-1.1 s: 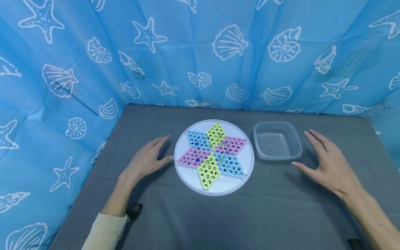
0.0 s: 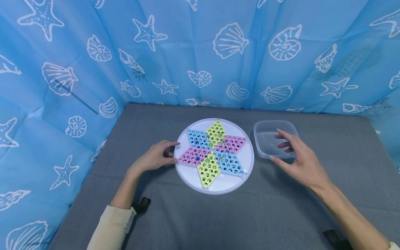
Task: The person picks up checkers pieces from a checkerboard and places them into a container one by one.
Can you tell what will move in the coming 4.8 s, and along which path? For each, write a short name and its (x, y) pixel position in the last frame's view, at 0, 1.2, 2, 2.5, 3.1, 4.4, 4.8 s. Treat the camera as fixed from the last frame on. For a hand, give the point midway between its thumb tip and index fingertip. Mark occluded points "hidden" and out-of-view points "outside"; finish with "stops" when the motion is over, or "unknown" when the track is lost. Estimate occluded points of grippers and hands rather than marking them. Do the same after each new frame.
right hand: (278, 145) (251, 147) (245, 149) (241, 152) (235, 152) (229, 152) (230, 151)

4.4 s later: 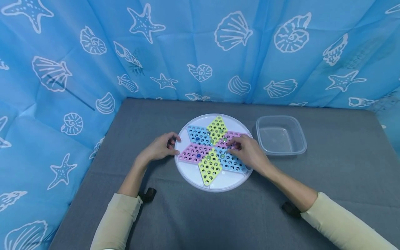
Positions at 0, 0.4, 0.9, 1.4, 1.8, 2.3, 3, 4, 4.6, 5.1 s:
blue glass marble: (229, 146) (229, 145) (230, 144) (239, 138) (249, 133) (262, 127) (267, 125) (264, 129) (262, 131) hidden
right hand: (231, 149) (232, 148) (232, 146) (241, 141) (252, 135) (264, 128) (270, 126) (269, 127) (267, 130) (265, 133)

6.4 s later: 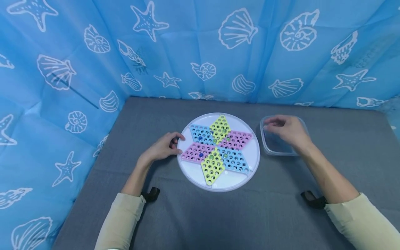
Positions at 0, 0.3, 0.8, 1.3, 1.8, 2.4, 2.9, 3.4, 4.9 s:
right hand: (269, 125) (264, 125) (253, 129) (243, 132) (236, 136) (233, 139) (232, 139) (232, 140) (234, 134)

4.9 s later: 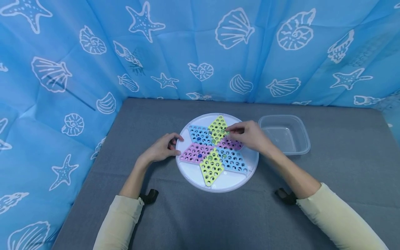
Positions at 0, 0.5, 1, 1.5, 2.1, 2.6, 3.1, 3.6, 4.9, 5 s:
green glass marble: (227, 133) (235, 129) (247, 126) (255, 125) (266, 127) (270, 129) (269, 129) (269, 128) (266, 130) (266, 129)
right hand: (232, 134) (238, 130) (250, 127) (258, 125) (269, 126) (274, 129) (273, 128) (273, 128) (271, 130) (271, 130)

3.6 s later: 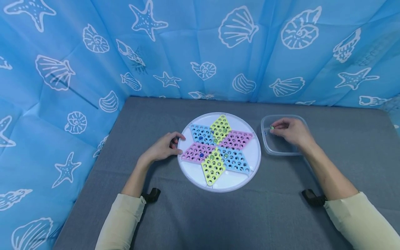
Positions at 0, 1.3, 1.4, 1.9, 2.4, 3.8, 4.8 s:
right hand: (276, 128) (273, 130) (274, 130) (274, 130) (278, 128) (261, 135) (244, 150)

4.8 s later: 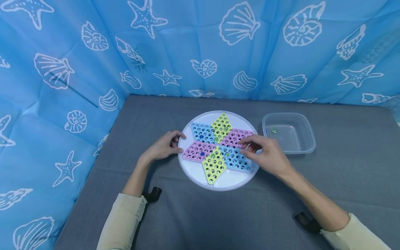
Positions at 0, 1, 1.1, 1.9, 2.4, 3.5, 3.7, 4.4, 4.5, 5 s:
green glass marble: (227, 154) (227, 154) (227, 154) (226, 155) (227, 155) (230, 152) (231, 151) (240, 147) (243, 145) (251, 141)
right hand: (245, 149) (234, 156) (234, 156) (228, 157) (228, 156) (233, 153) (234, 152) (242, 150) (245, 147) (253, 142)

